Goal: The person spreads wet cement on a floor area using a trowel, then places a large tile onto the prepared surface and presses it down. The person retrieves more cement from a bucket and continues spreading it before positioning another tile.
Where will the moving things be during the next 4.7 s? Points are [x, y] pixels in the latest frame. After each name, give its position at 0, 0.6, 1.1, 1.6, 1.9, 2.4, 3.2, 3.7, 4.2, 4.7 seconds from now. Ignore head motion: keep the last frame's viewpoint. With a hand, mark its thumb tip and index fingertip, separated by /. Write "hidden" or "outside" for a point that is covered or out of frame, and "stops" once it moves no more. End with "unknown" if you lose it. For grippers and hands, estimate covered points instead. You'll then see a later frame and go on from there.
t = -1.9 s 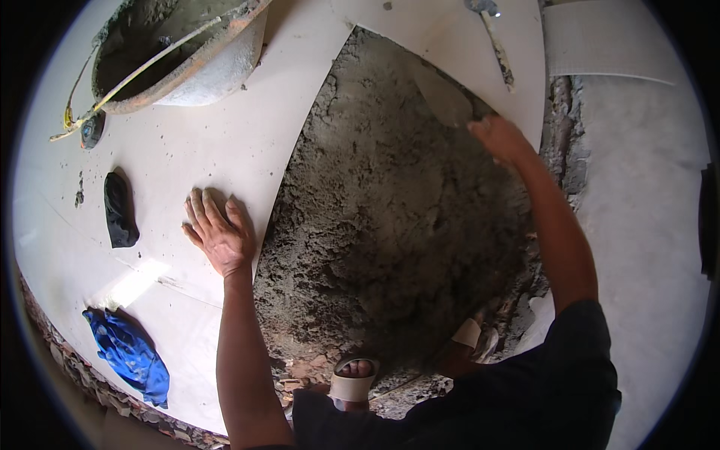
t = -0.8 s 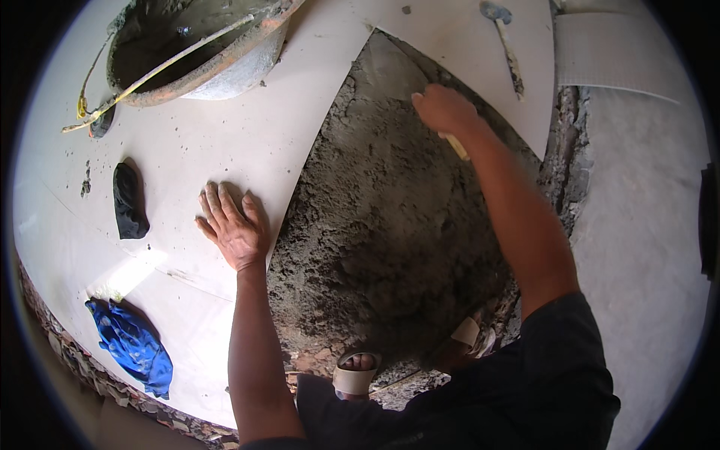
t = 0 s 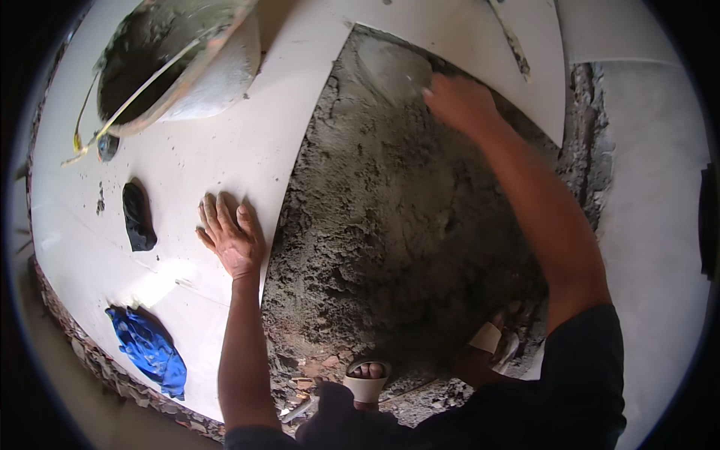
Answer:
metal trowel with wooden handle: [405, 77] [510, 244] [512, 260] [396, 77] [490, 138] [447, 190] [492, 128] [399, 192] [472, 153] [436, 257]
left hand: [243, 202]/[220, 188] [347, 31]/[311, 6] [345, 28]/[308, 2] [310, 83]/[276, 63] [315, 79]/[281, 59] [312, 76]/[278, 55] unknown
right hand: [429, 95]/[444, 97] [520, 279]/[521, 278] [519, 299]/[519, 298] [436, 113]/[447, 115] [510, 179]/[519, 180] [481, 208]/[493, 205] [497, 158]/[506, 160] [418, 220]/[425, 228] [488, 189]/[498, 179] [477, 282]/[482, 273]

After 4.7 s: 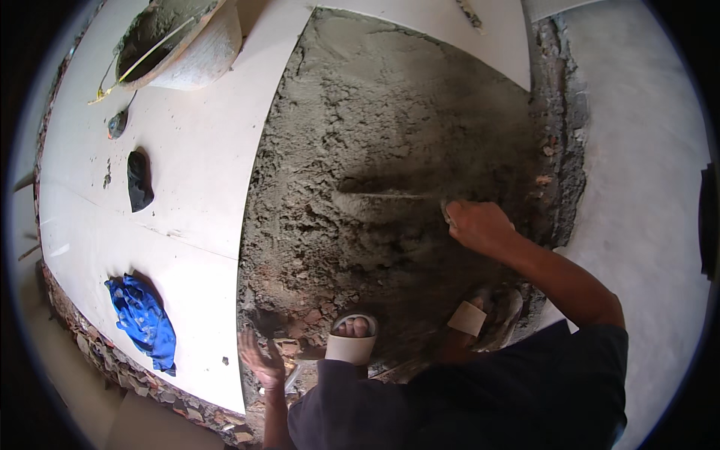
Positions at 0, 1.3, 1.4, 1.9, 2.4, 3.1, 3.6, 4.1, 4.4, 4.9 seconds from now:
metal trowel with wooden handle: [409, 197] [468, 215] [504, 169] [515, 135] [497, 109] [514, 111] [395, 67] [419, 70] [352, 51] [358, 63]
left hand: [267, 343]/[249, 332] [257, 303]/[235, 289] [252, 299]/[230, 284] [253, 294]/[233, 279] [264, 290]/[244, 276] [266, 295]/[245, 280] [269, 293]/[251, 278] [213, 154]/[186, 150] [222, 152]/[192, 151] unknown
right hand: [456, 220]/[460, 210] [506, 251]/[504, 244] [526, 214]/[531, 209] [510, 137]/[504, 145] [509, 133]/[513, 134] [513, 112]/[508, 126] [383, 73]/[386, 84] [412, 68]/[410, 85] [347, 56]/[348, 70] [352, 70]/[362, 87]

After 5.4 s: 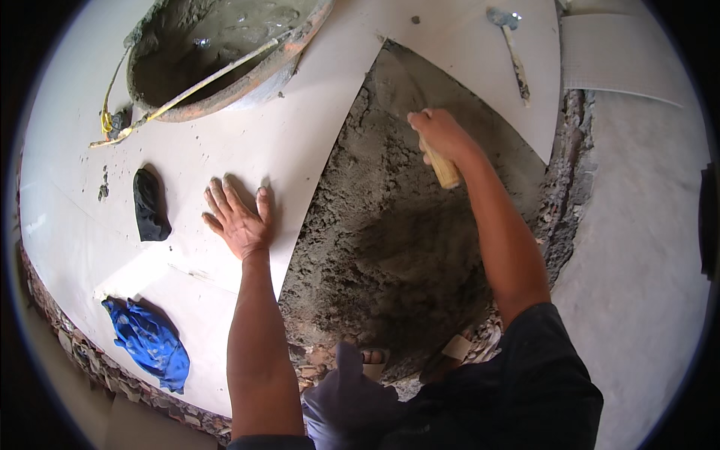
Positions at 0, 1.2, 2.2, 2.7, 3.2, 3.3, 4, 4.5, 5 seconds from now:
metal trowel with wooden handle: [412, 103] [431, 78] [453, 119] [437, 99] [428, 87] [428, 86] [430, 86] [430, 111] [479, 141]
right hand: [414, 118]/[420, 133] [470, 98]/[477, 89] [459, 132]/[460, 151] [443, 105]/[448, 125] [440, 99]/[451, 117] [444, 99]/[456, 112] [441, 91]/[454, 108] [441, 137]/[452, 138] [482, 176]/[489, 176]

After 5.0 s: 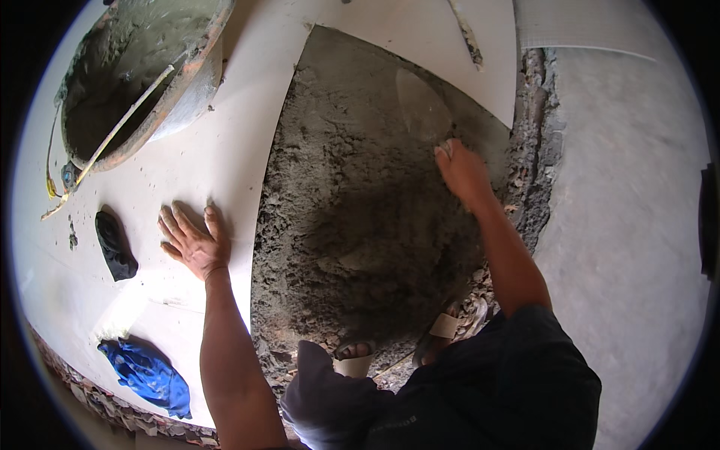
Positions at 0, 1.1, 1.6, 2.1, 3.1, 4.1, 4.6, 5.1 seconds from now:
metal trowel with wooden handle: [430, 115] [458, 116] [412, 129] [484, 101] [413, 121] [420, 146] [420, 111] [416, 92]
right hand: [438, 152]/[447, 149] [438, 167]/[448, 165] [425, 156]/[438, 159] [443, 151]/[453, 154] [436, 154]/[447, 150] [416, 153]/[412, 164] [436, 135]/[446, 139] [430, 113]/[440, 109]

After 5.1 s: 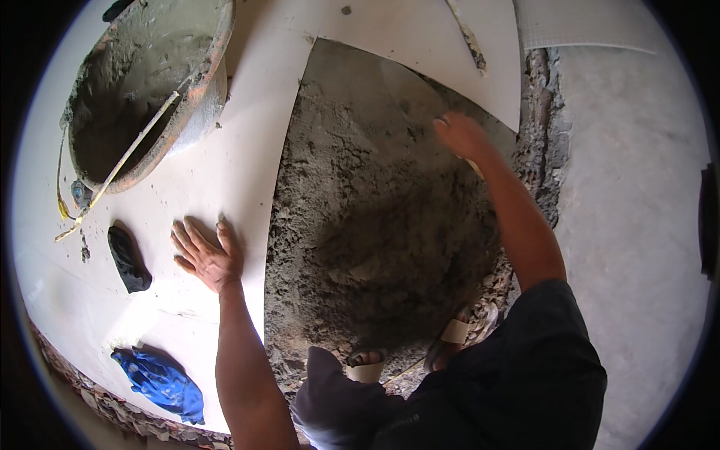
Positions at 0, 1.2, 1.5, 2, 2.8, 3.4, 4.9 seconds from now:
metal trowel with wooden handle: [421, 101] [456, 145] [462, 145] [395, 107] [456, 261] [367, 307] [418, 303]
right hand: [435, 122]/[445, 117] [470, 175]/[475, 170] [470, 160]/[471, 172] [396, 116]/[406, 129] [459, 296]/[465, 285] [398, 332]/[404, 317] [442, 327]/[451, 316]

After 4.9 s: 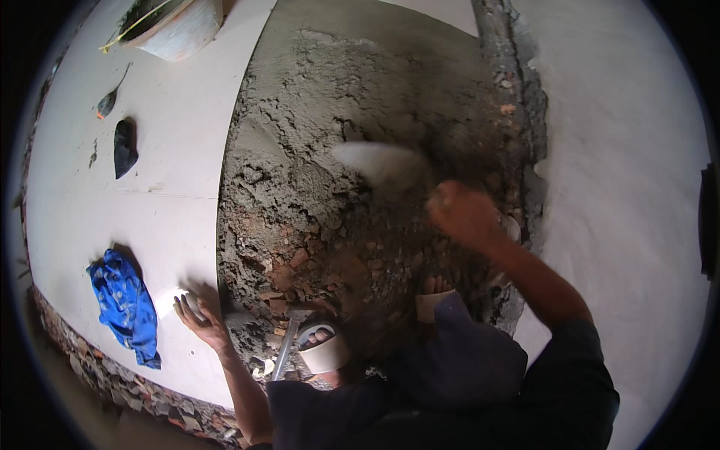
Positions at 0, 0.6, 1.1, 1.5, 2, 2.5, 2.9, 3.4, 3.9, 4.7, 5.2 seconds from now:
metal trowel with wooden handle: [394, 169] [417, 106] [379, 119] [431, 137] [379, 173] [452, 182] [435, 164] [443, 141] [426, 146] [492, 150] [510, 145]
left hand: [202, 302]/[184, 296] [272, 375]/[255, 370] [264, 379]/[248, 375] [247, 368]/[230, 363] [228, 350]/[214, 344] [233, 339]/[216, 333] [233, 320]/[215, 310] [312, 202]/[299, 171] [292, 207]/[275, 181] [310, 209]/[305, 185] [404, 212]/[410, 192]
right hand: [433, 201]/[444, 193] [451, 130]/[453, 125] [426, 126]/[426, 119] [458, 184]/[463, 174] [390, 204]/[391, 213] [458, 208]/[452, 221] [470, 201]/[480, 197] [478, 158]/[479, 151] [468, 154]/[469, 156] [495, 189]/[506, 182] [517, 178]/[524, 175]

